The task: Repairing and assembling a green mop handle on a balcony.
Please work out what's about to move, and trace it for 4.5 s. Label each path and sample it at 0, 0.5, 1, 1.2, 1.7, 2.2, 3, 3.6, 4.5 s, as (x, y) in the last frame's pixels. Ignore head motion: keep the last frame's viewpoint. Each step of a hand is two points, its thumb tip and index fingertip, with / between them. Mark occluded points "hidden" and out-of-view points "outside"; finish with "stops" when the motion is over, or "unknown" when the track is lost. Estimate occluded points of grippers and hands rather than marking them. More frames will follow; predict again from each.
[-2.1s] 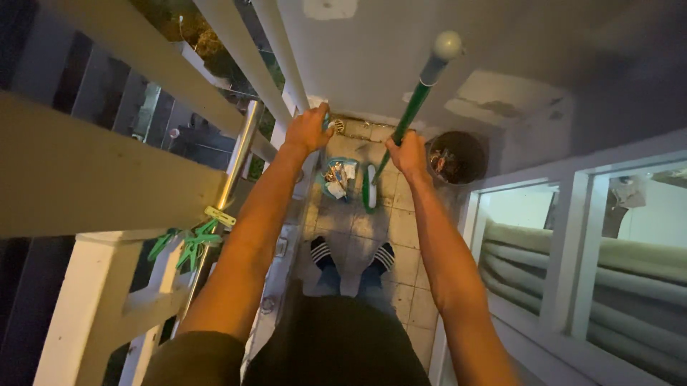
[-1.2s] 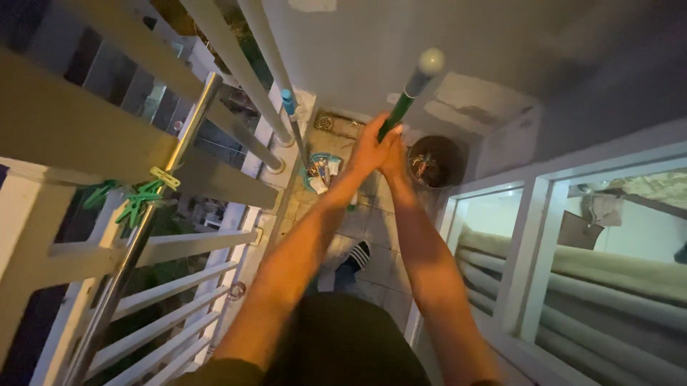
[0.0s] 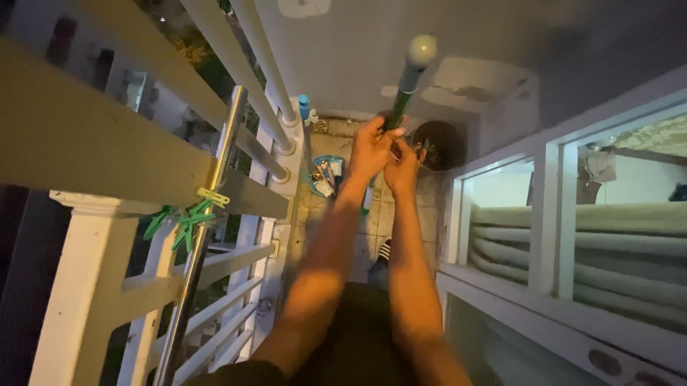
green long-handled broom: (393, 120) (431, 119) (471, 127) (477, 127) (469, 130) (444, 119) (453, 121) (451, 116) (437, 114)
left hand: (402, 130)/(402, 116) (445, 129)/(440, 112) (493, 134)/(487, 117) (496, 136)/(485, 120) (485, 140)/(481, 130) (453, 129)/(451, 115) (451, 132)/(460, 118) (457, 127)/(457, 118) (450, 123)/(446, 103)
right hand: (387, 150)/(390, 137) (416, 148)/(417, 136) (459, 147)/(456, 142) (464, 148)/(466, 143) (462, 153)/(460, 143) (437, 146)/(435, 136) (445, 141)/(446, 132) (446, 142)/(444, 130) (424, 136)/(425, 131)

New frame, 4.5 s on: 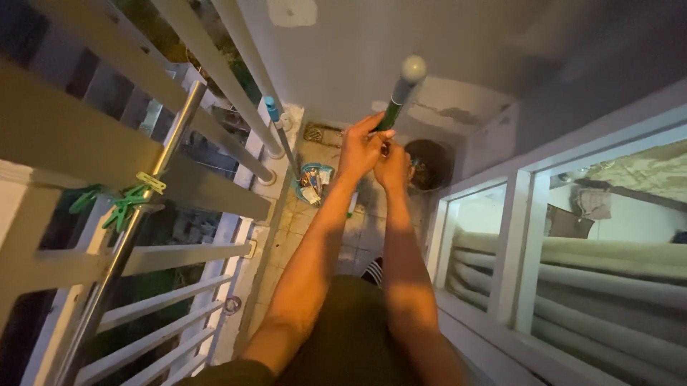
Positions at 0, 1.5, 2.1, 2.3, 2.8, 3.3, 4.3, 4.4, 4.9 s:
green long-handled broom: (385, 123) (361, 122) (396, 126) (393, 126) (360, 120) (359, 119) (385, 124) (377, 123) (347, 115)
left hand: (390, 132)/(388, 112) (365, 131)/(364, 113) (402, 135)/(401, 119) (398, 135)/(394, 127) (362, 127)/(362, 113) (361, 126)/(362, 108) (385, 133)/(385, 125) (378, 131)/(381, 124) (347, 122)/(348, 105)
right hand: (375, 145)/(380, 140) (352, 144)/(357, 138) (389, 151)/(392, 142) (389, 152)/(391, 142) (353, 142)/(355, 133) (349, 143)/(354, 133) (379, 148)/(383, 138) (372, 145)/(375, 135) (340, 139)/(340, 128)

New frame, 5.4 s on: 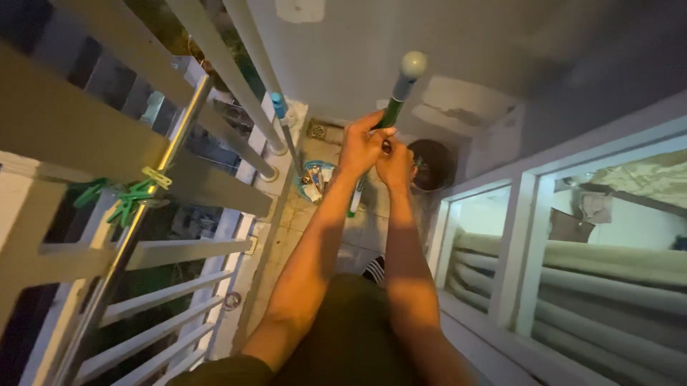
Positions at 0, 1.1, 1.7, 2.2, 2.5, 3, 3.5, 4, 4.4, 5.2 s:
green long-handled broom: (388, 122) (368, 115) (375, 114) (402, 123) (401, 125) (366, 115) (354, 114) (400, 127) (447, 143) (401, 128)
left hand: (390, 130)/(391, 111) (370, 122)/(371, 109) (377, 122)/(377, 104) (407, 131)/(404, 123) (408, 134)/(407, 121) (369, 124)/(370, 111) (352, 122)/(352, 104) (404, 139)/(405, 121) (454, 152)/(456, 135) (398, 137)/(405, 122)
right hand: (376, 143)/(381, 137) (357, 138)/(360, 129) (362, 138)/(366, 134) (396, 149)/(400, 137) (396, 152)/(401, 140) (360, 142)/(360, 130) (344, 138)/(345, 128) (387, 151)/(391, 143) (432, 163)/(435, 160) (392, 154)/(394, 143)

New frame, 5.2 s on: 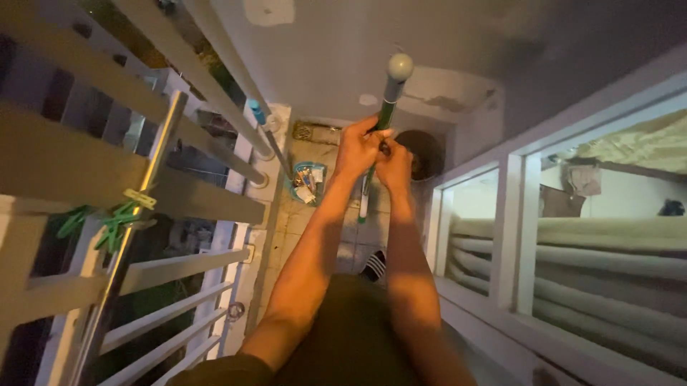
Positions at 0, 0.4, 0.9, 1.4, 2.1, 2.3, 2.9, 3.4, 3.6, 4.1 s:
green long-handled broom: (383, 123) (338, 115) (343, 114) (385, 122) (378, 122) (352, 119) (329, 117) (372, 122) (388, 123) (388, 123)
left hand: (380, 133)/(385, 117) (338, 122)/(337, 104) (343, 122)/(342, 103) (390, 130)/(389, 112) (382, 132)/(382, 119) (348, 129)/(351, 113) (328, 126)/(327, 109) (369, 133)/(371, 114) (386, 132)/(389, 115) (393, 131)/(391, 119)
right hand: (377, 149)/(378, 139) (334, 137)/(336, 126) (334, 137)/(338, 131) (378, 146)/(379, 133) (373, 149)/(374, 139) (349, 144)/(351, 133) (324, 140)/(325, 132) (363, 148)/(367, 139) (380, 147)/(383, 138) (382, 149)/(385, 138)

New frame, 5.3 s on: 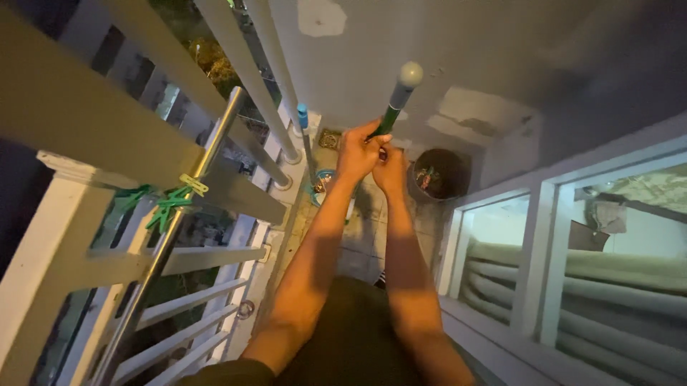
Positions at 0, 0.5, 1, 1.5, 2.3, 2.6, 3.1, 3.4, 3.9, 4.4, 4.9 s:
green long-handled broom: (384, 128) (434, 139) (431, 135) (378, 121) (390, 123) (432, 132) (448, 136) (423, 130) (370, 116) (370, 115) (425, 131)
left hand: (387, 136)/(387, 118) (439, 147)/(439, 136) (435, 143)/(438, 129) (381, 127)/(381, 121) (393, 131)/(392, 115) (436, 141)/(437, 126) (455, 144)/(456, 135) (428, 139)/(430, 131) (371, 124)/(370, 110) (372, 124)/(372, 110) (425, 139)/(428, 119)
right hand: (372, 152)/(375, 144) (423, 162)/(426, 154) (423, 159)/(426, 150) (372, 146)/(374, 135) (380, 148)/(380, 136) (419, 156)/(423, 144) (437, 161)/(440, 152) (413, 156)/(417, 145) (362, 140)/(364, 130) (359, 139)/(360, 129) (412, 154)/(416, 146)

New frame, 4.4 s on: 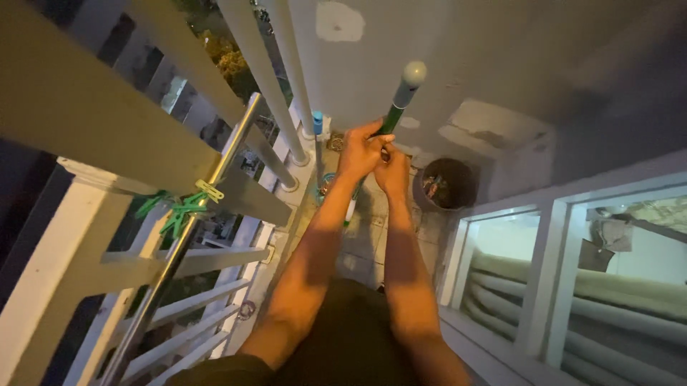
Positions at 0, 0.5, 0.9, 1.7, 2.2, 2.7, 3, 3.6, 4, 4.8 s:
green long-handled broom: (388, 128) (443, 146) (468, 155) (403, 135) (384, 128) (420, 139) (454, 147) (453, 151) (413, 139) (390, 128)
left hand: (390, 137)/(391, 123) (443, 155)/(447, 135) (471, 166)/(476, 155) (408, 144)/(407, 135) (385, 136)/(385, 121) (424, 148)/(423, 132) (460, 158)/(462, 139) (459, 161)/(460, 146) (416, 148)/(415, 139) (390, 137)/(389, 119)
right hand: (375, 150)/(376, 140) (427, 168)/(432, 160) (453, 180)/(459, 169) (394, 161)/(397, 150) (367, 154)/(373, 144) (405, 166)/(409, 155) (440, 170)/(444, 159) (440, 174)/(444, 165) (400, 160)/(405, 152) (374, 153)/(379, 142)

